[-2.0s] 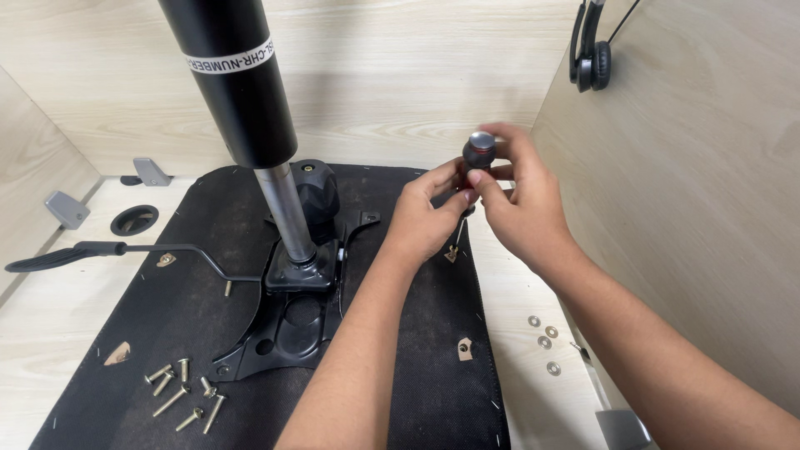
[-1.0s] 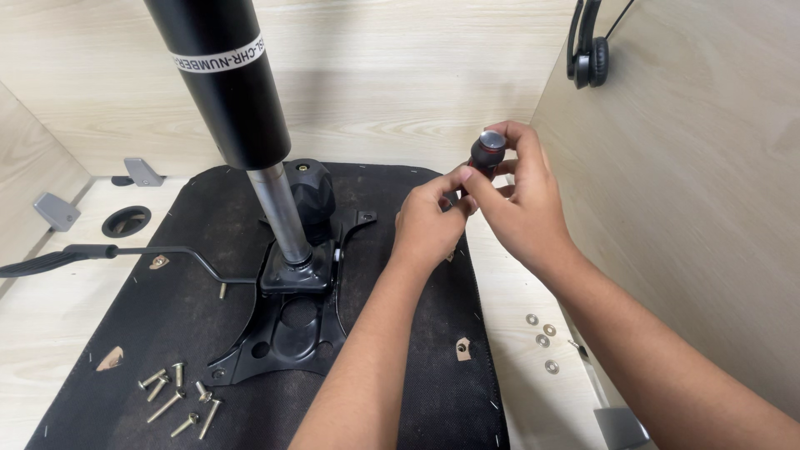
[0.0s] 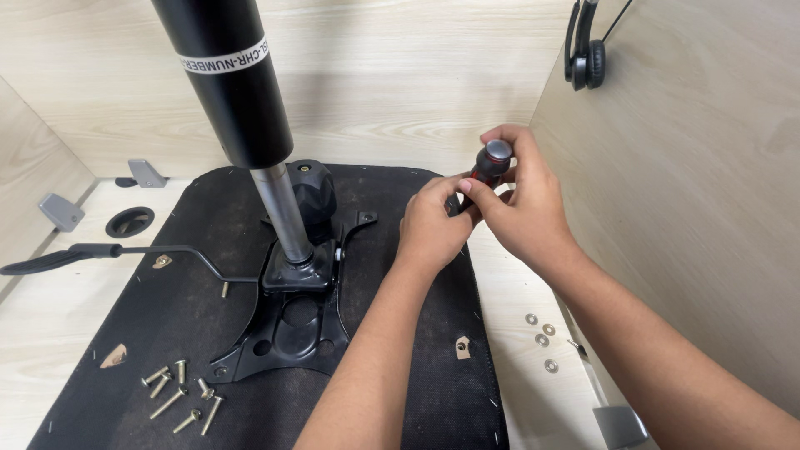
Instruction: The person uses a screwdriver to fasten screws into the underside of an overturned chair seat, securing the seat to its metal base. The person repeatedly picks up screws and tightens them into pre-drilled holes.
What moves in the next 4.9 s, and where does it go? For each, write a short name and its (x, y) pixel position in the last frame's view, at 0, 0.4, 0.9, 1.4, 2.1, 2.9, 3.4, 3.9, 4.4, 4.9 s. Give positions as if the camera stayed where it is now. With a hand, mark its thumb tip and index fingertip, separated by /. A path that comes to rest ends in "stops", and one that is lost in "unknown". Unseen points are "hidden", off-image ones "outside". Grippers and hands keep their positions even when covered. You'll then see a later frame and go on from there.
left hand: (485, 205)/(476, 176) (474, 205)/(474, 174) (479, 205)/(477, 175) (482, 206)/(469, 175) (485, 210)/(476, 182) (485, 208)/(473, 183) (467, 196)/(461, 172) (478, 199)/(472, 170) (484, 214)/(467, 190) (469, 207)/(457, 173)
right hand: (464, 184)/(487, 142) (474, 179)/(488, 134) (468, 179)/(500, 140) (463, 180)/(486, 138) (468, 178)/(502, 135) (463, 180)/(491, 137) (472, 175)/(487, 121) (475, 174)/(491, 135) (463, 180)/(481, 148) (473, 171)/(471, 129)

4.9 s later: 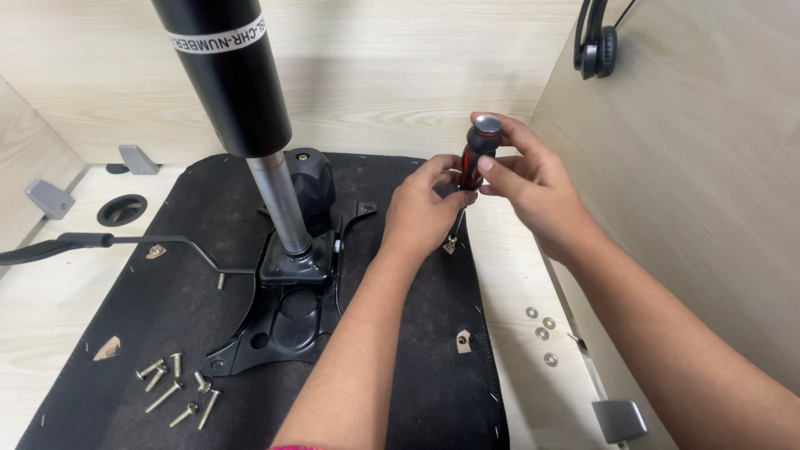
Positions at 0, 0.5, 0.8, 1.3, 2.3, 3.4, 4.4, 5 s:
left hand: (472, 201)/(460, 165) (477, 193)/(469, 161) (479, 195)/(460, 171) (473, 198)/(470, 178) (490, 195)/(471, 168) (484, 179)/(478, 155) (484, 196)/(475, 172) (488, 197)/(467, 175)
right hand: (478, 164)/(477, 120) (486, 156)/(482, 120) (464, 178)/(486, 127) (490, 157)/(494, 122) (473, 174)/(485, 128) (481, 156)/(489, 126) (468, 172)/(489, 130) (462, 174)/(488, 122)

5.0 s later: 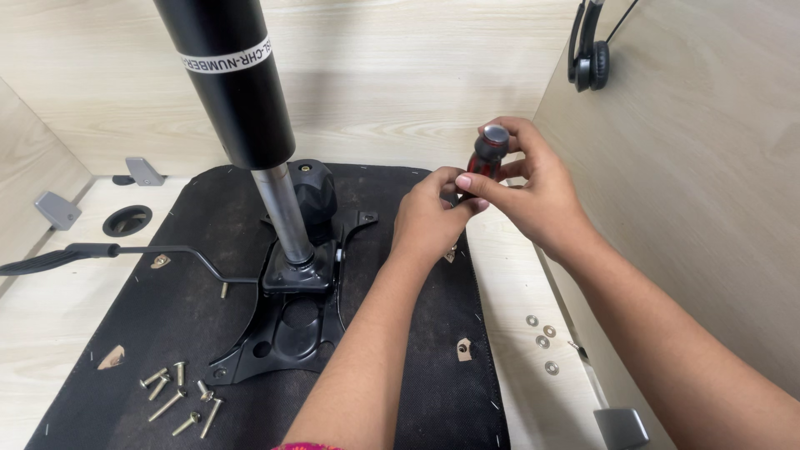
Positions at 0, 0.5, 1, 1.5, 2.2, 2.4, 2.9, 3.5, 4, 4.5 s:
left hand: (485, 205)/(465, 183) (479, 208)/(470, 190) (485, 196)/(475, 178) (485, 195)/(480, 170) (481, 193)/(476, 171) (488, 201)/(476, 179) (484, 203)/(475, 181) (484, 194)/(481, 169) (490, 197)/(476, 173) (490, 201)/(470, 179)
right hand: (460, 183)/(484, 133) (460, 183)/(493, 134) (475, 170)/(494, 125) (472, 175)/(493, 128) (472, 170)/(498, 129) (471, 170)/(498, 136) (462, 176)/(498, 133) (487, 167)/(502, 123) (466, 174)/(497, 124) (462, 176)/(491, 136)

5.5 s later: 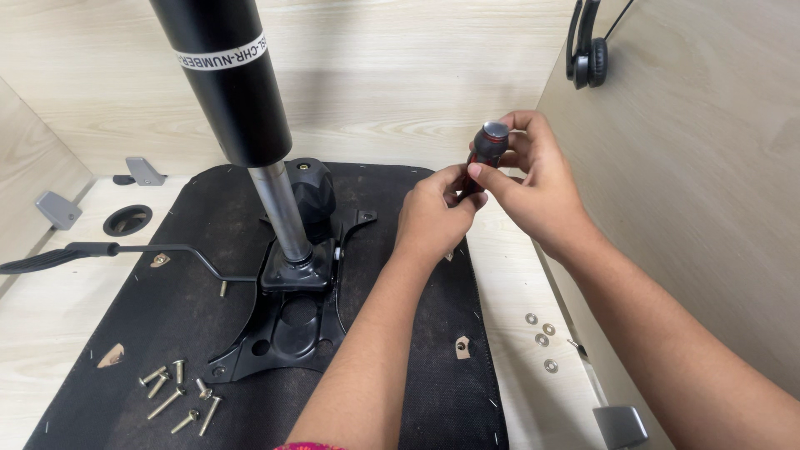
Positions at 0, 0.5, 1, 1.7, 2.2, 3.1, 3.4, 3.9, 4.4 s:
red and black screwdriver: (482, 161) (477, 161) (481, 165) (479, 163) (480, 164) (485, 158) (486, 163) (509, 168) (543, 199)
left hand: (483, 198)/(476, 176) (483, 192)/(475, 166) (482, 193)/(479, 172) (485, 188)/(477, 170) (481, 188)/(481, 169) (472, 197)/(470, 172) (490, 206)/(466, 183) (451, 253)/(445, 215) (456, 251)/(439, 209)
right hand: (466, 164)/(490, 120) (473, 166)/(489, 121) (469, 167)/(494, 129) (473, 166)/(496, 122) (471, 169)/(500, 126) (477, 164)/(493, 114) (469, 180)/(478, 134) (504, 162)/(525, 135) (562, 185)/(573, 185)

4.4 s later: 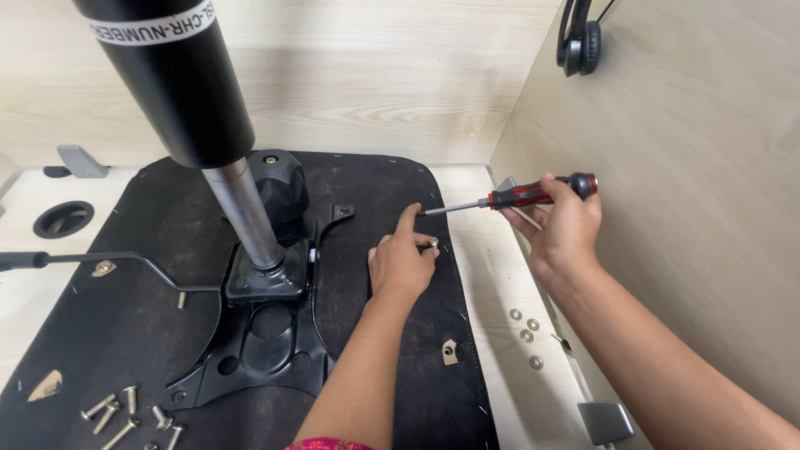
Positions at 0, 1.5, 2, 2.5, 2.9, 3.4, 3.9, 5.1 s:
red and black screwdriver: (525, 195) (476, 273) (424, 327) (387, 340) (365, 357) (365, 367) (379, 357) (395, 394)
long silver screw: (434, 244) (255, 334) (78, 427) (101, 447) hidden hidden hidden (56, 448)
short silver screw: (98, 406) (98, 406) hidden hidden hidden hidden outside (317, 429)
left hand: (434, 250)/(416, 204) (259, 332)/(256, 306) (84, 434)/(93, 407) (129, 440)/(123, 432) (140, 441)/(142, 426) (105, 434)/(115, 428) (63, 423)/(72, 418) (322, 385)/(336, 374)
right hand: (546, 180)/(557, 180) (511, 249)/(508, 260) (446, 302)/(447, 314) (412, 316)/(414, 322) (389, 335)/(395, 344) (392, 345)/(394, 357) (411, 328)/(411, 349) (352, 424)/(349, 379)

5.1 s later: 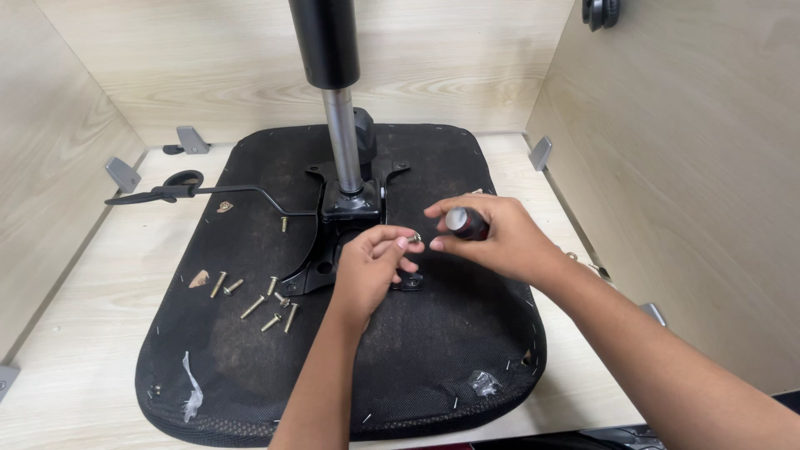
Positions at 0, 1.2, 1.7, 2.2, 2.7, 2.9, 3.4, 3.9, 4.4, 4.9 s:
red and black screwdriver: (468, 224) (456, 243) (440, 250) (421, 249) (419, 248) (422, 248) (457, 197) (482, 182) (460, 174) (442, 180)
short silver screw: (412, 239) (430, 257) (416, 268) hidden hidden hidden (410, 269) (411, 271) (407, 270) (403, 269)
left hand: (405, 239)/(414, 236) (395, 272)/(395, 258) (401, 281)/(403, 271) (407, 287)/(402, 267) (413, 279)/(399, 273) (415, 278)/(404, 268) (414, 282)/(409, 262) (414, 280)/(405, 273) stops
right hand: (435, 247)/(431, 217) (442, 262)/(430, 255) (425, 272)/(426, 264) (409, 275)/(419, 265) (403, 274)/(416, 254) (403, 273)/(416, 255) (433, 212)/(427, 181) (484, 146)/(490, 130) (470, 142)/(481, 123) (438, 161)/(450, 128)

